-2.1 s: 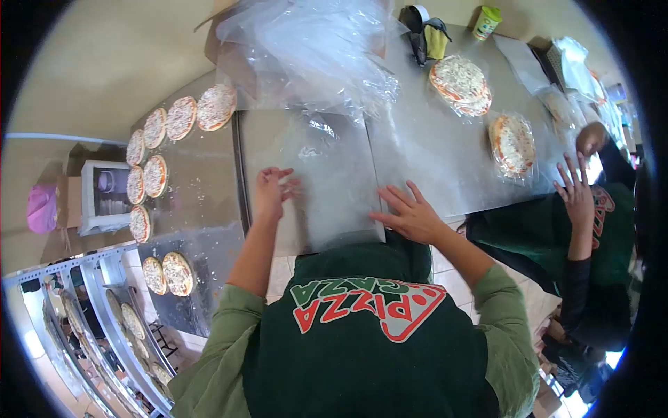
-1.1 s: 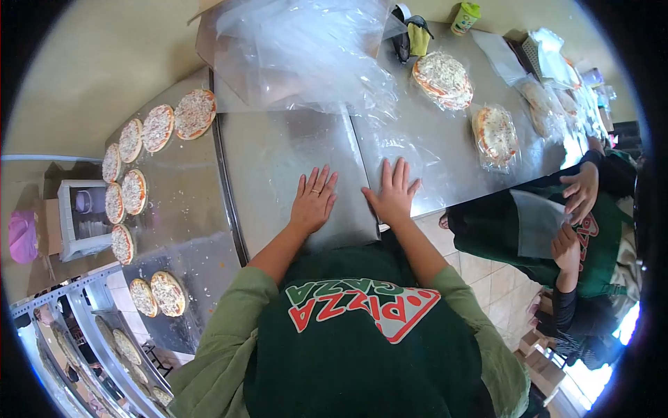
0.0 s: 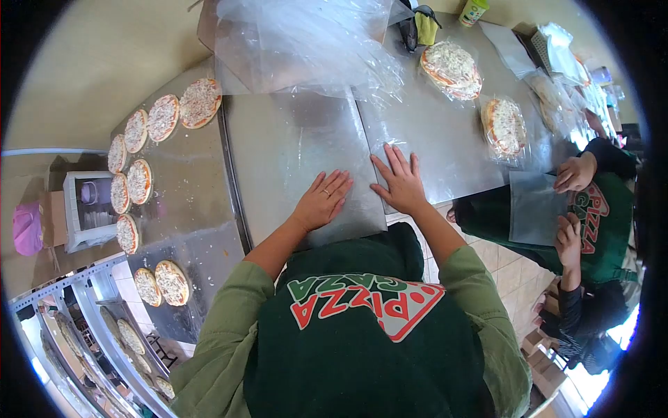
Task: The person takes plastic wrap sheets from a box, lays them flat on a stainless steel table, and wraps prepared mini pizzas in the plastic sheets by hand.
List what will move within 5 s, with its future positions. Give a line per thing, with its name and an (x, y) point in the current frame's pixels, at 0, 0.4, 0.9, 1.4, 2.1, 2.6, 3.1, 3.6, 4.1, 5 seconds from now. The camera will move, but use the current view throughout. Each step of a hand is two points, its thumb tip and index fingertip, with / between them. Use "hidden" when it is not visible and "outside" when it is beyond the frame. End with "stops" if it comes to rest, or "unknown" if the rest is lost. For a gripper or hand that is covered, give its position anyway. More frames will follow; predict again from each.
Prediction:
mini cheese pizza: (140, 182) (140, 182) (140, 182) (140, 182) (140, 182) (139, 182) (149, 176) (351, 168) (362, 169) (362, 169)
left hand: (341, 201)/(351, 181) (339, 201)/(350, 183) (341, 198)/(351, 178) (349, 203)/(354, 187) (329, 230)/(326, 220) (125, 220)/(141, 205) (136, 210)/(143, 174) (293, 146)/(345, 145) (292, 162)/(268, 150) (359, 208)/(360, 193)

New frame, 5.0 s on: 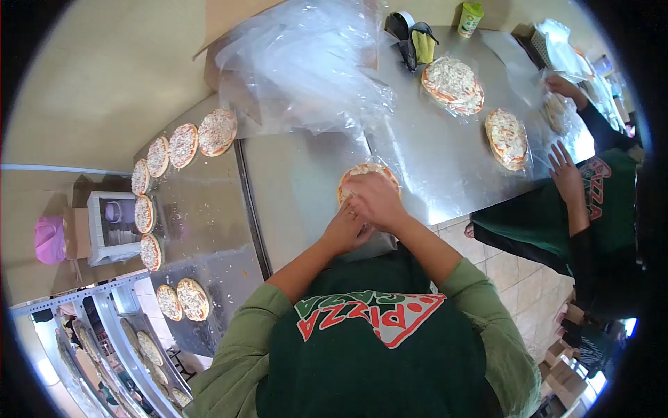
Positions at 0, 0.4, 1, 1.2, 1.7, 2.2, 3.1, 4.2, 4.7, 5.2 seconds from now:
mini cheese pizza: (368, 186) (368, 186) (385, 194) (474, 159) (504, 136) stops
clear plastic wrap sheet: (371, 188) (368, 194) (385, 192) (472, 160) (504, 139) stops
clear plastic wrap sheet: hidden hidden hidden hidden hidden (331, 70) (296, 170) (307, 169) (278, 179) (281, 198)
left hand: (369, 230)/(369, 215) (357, 248)/(356, 234) (353, 187)/(348, 182) (366, 162)/(351, 146) (305, 120)/(263, 98) (288, 71)/(241, 71) (266, 159)/(264, 151) (257, 194)/(270, 199) (227, 214)/(238, 214) (235, 214)/(239, 205)
right hand: (353, 206)/(345, 184) (377, 192)/(385, 166) (406, 194)/(401, 179) (496, 163)/(489, 152) (501, 82)/(513, 61) (357, 48)/(348, 43) (281, 94)/(281, 78) (359, 171)/(330, 181) (366, 167)/(371, 154) (292, 212)/(281, 204)

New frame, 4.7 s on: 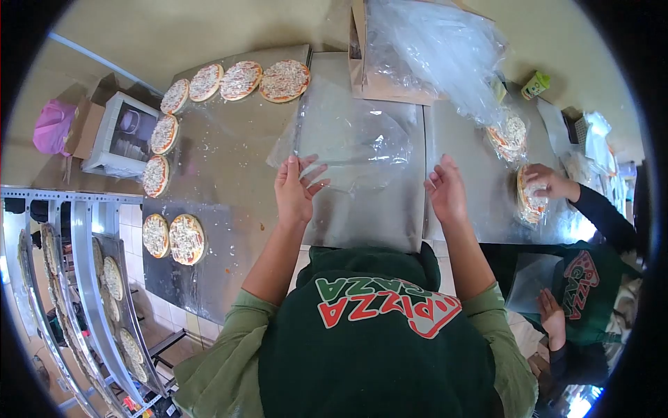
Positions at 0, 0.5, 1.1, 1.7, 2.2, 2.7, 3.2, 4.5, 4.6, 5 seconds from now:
mini cheese pizza: (156, 176) (156, 176) (156, 176) (156, 176) (156, 176) (156, 176) (156, 176) (424, 202) stops
clear plastic wrap sheet: (344, 146) (349, 163) (390, 183) (415, 191) (411, 196) (411, 196) (411, 196) (411, 196) (405, 194) (409, 204)
left hand: (293, 157)/(303, 160) (319, 155)/(320, 150) (382, 169)/(380, 191) (369, 187)/(360, 177) (390, 208)/(381, 171) (161, 177)/(166, 179) (146, 211)/(150, 182) (358, 174)/(347, 161) (359, 177)/(351, 166) (382, 201)/(376, 188)
right hand: (437, 167)/(441, 158) (371, 177)/(359, 167) (427, 192)/(419, 184) (472, 192)/(472, 193) (462, 195)/(466, 178) (444, 196)/(449, 184) (447, 193)/(455, 181) (363, 243)/(367, 228) (353, 239)/(357, 224) (439, 169)/(441, 166)

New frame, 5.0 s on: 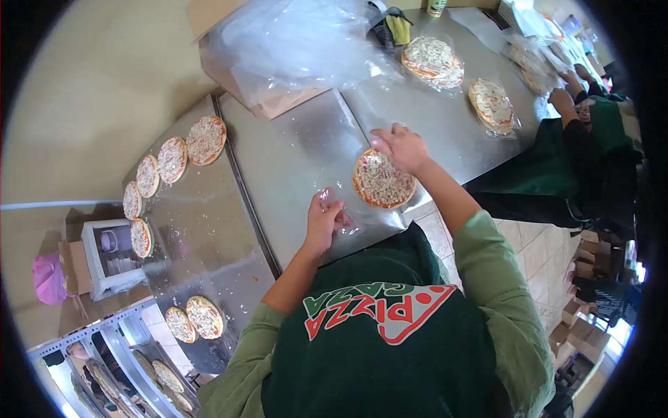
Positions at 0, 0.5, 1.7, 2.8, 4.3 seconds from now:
mini cheese pizza: (384, 179) (384, 179) (384, 177) (493, 99) (491, 103)
clear plastic wrap sheet: (371, 188) (404, 162) (384, 176) (494, 101) (492, 105)
left hand: (340, 202)/(331, 192) (378, 192)/(370, 162) (340, 175)/(333, 167) (297, 71)/(285, 64) (260, 186)/(271, 185)
right hand: (376, 142)/(380, 136) (439, 148)/(444, 131) (407, 158)/(410, 153) (470, 97)/(476, 79) (351, 134)/(345, 143)

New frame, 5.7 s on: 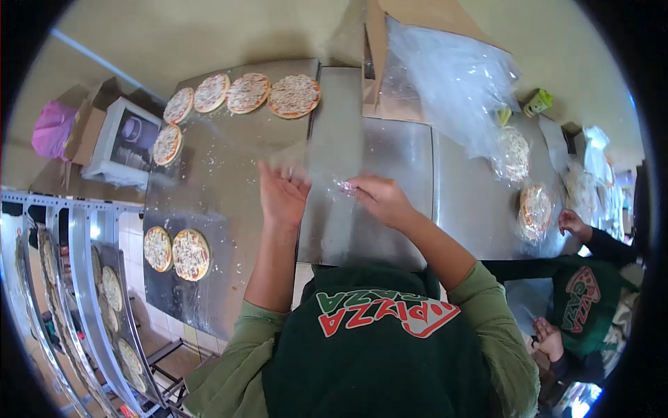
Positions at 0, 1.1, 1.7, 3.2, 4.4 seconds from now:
mini cheese pizza: (167, 144) (167, 144) (167, 144) (182, 150) (428, 217)
clear plastic wrap sheet: (318, 178) (417, 203) (438, 216) (438, 216) (409, 208)
left hand: (268, 158)/(283, 156) (364, 195)/(365, 206) (401, 239)/(406, 199) (161, 181)/(168, 151) (373, 195)/(363, 184)
right hand: (355, 195)/(349, 176) (478, 208)/(475, 209) (496, 207)/(498, 194) (463, 230)/(475, 213) (377, 250)/(380, 240)

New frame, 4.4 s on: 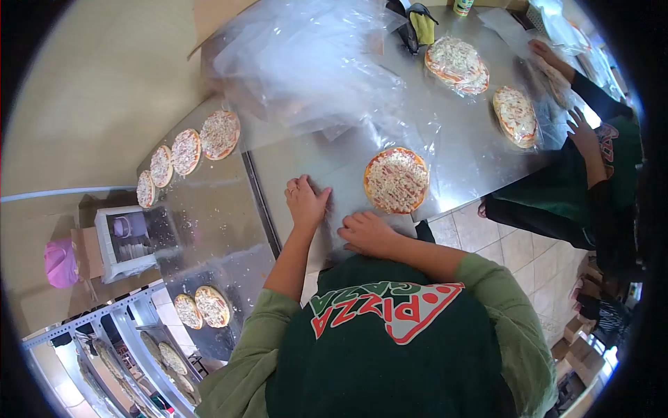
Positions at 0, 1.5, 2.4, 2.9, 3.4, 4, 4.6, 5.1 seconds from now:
mini cheese pizza: (397, 181) (397, 181) (397, 180) (424, 170) (519, 116) (495, 114) (495, 114) hidden
clear plastic wrap sheet: (381, 176) (427, 176) (397, 182) (428, 170) (520, 118) (496, 117) (496, 117) hidden
clear plastic wrap sheet: hidden hidden hidden hidden hidden (294, 119) (291, 154) (306, 185)
left hand: (327, 187)/(315, 181) (415, 215)/(409, 168) (379, 181)/(374, 155) (378, 176)/(379, 174) (284, 97)/(276, 84) (263, 87)/(258, 79) (245, 151)/(254, 150) (259, 212)/(253, 203)
right hand: (348, 242)/(347, 232) (477, 174)/(480, 173) (398, 225)/(398, 217) (436, 164)/(426, 149) (528, 97)/(537, 83) (300, 132)/(297, 108) (319, 104)/(330, 72) (357, 142)/(351, 150)

